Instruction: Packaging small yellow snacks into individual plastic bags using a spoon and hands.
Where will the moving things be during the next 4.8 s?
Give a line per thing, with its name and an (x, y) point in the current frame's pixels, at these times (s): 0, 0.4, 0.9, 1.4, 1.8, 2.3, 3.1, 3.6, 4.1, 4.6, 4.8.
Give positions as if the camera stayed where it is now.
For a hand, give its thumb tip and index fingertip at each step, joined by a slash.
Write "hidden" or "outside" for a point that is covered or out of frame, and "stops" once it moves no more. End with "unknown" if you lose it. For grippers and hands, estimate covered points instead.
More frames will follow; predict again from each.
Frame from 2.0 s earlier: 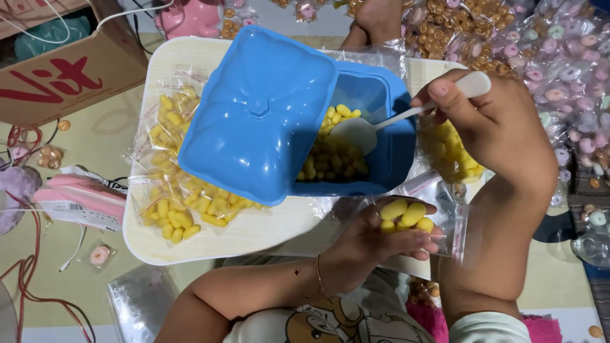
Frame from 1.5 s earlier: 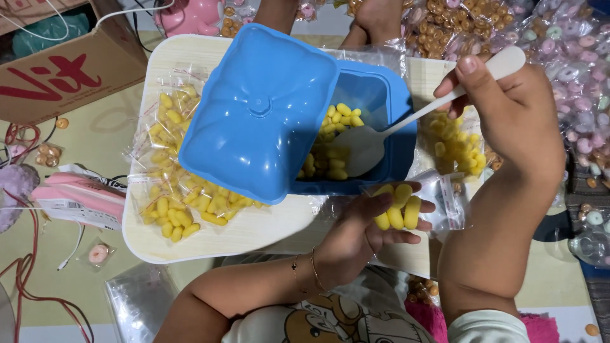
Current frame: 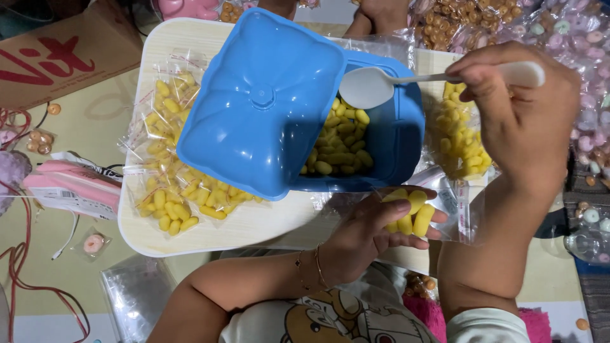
white plastic spoon: (419, 79) (388, 92) (401, 90) (397, 92) (404, 94) (446, 94) (398, 90) (393, 99) (394, 95) (403, 93) (423, 90)
small clear bag of yellow snacks: (417, 212) (417, 215) (417, 215) (415, 217) (415, 216) (410, 211) (409, 215) (408, 216) (408, 216) (406, 215) (402, 212)
left hand: (400, 208)/(429, 198) (402, 208)/(430, 199) (404, 208)/(430, 197) (405, 207)/(430, 197) (403, 206)/(427, 196) (402, 196)/(421, 192) (398, 202)/(420, 194) (399, 203)/(422, 195) (400, 203)/(419, 200) (398, 203)/(420, 196) (394, 199)/(417, 192)
right hand: (463, 62)/(461, 71) (395, 106)/(399, 93) (422, 72)/(426, 82) (436, 59)/(423, 73) (460, 41)/(438, 67) (534, 15)/(496, 52) (423, 59)/(416, 76) (427, 103)/(420, 94) (430, 53)/(413, 82) (463, 38)/(439, 69) (506, 25)/(476, 60)

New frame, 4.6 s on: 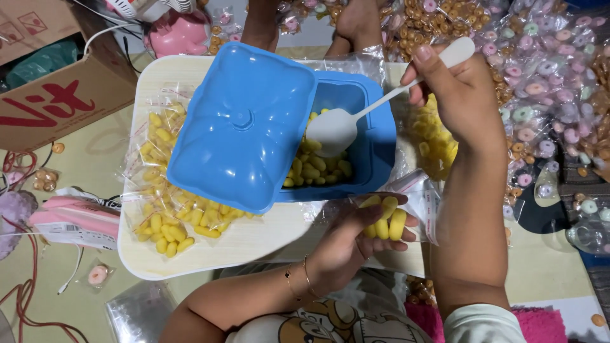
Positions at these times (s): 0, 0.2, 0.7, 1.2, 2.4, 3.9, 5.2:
white plastic spoon: (376, 105) (394, 100) (436, 122) (476, 143) (454, 118) (376, 115) (376, 115)
small clear bag of yellow snacks: (391, 218) (387, 215) (352, 170) (348, 167) (338, 179) (359, 208) (262, 227)
left hand: (380, 207)/(404, 199) (376, 203)/(401, 196) (349, 183)/(359, 150) (350, 182)/(356, 148) (354, 190)/(360, 167) (370, 218)/(369, 200) (245, 236)/(241, 230)
right hand: (422, 51)/(406, 80) (458, 37)/(439, 69) unknown

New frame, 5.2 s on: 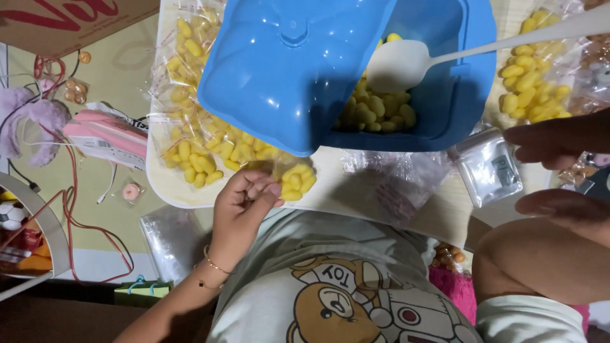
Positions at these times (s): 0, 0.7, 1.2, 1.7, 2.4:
small clear bag of yellow snacks: (294, 179) (309, 160) stops
left hand: (275, 189)/(272, 181) (289, 186)/(272, 158) (374, 224)/(386, 212) (415, 215)/(419, 194) (415, 216)/(424, 191)

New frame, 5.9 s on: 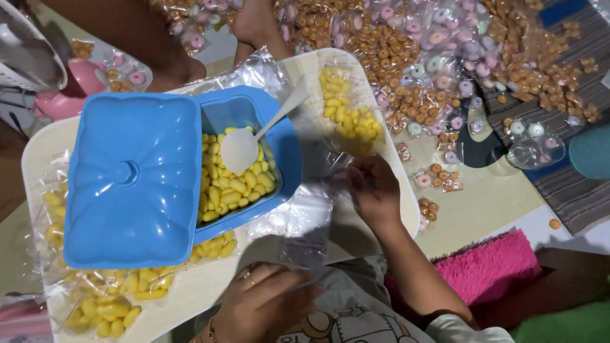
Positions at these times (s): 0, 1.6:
empty clear zip bag: (341, 175) (440, 101)
left hand: (314, 307)/(317, 293) outside
right hand: (351, 174)/(354, 169) (443, 150)/(447, 142)

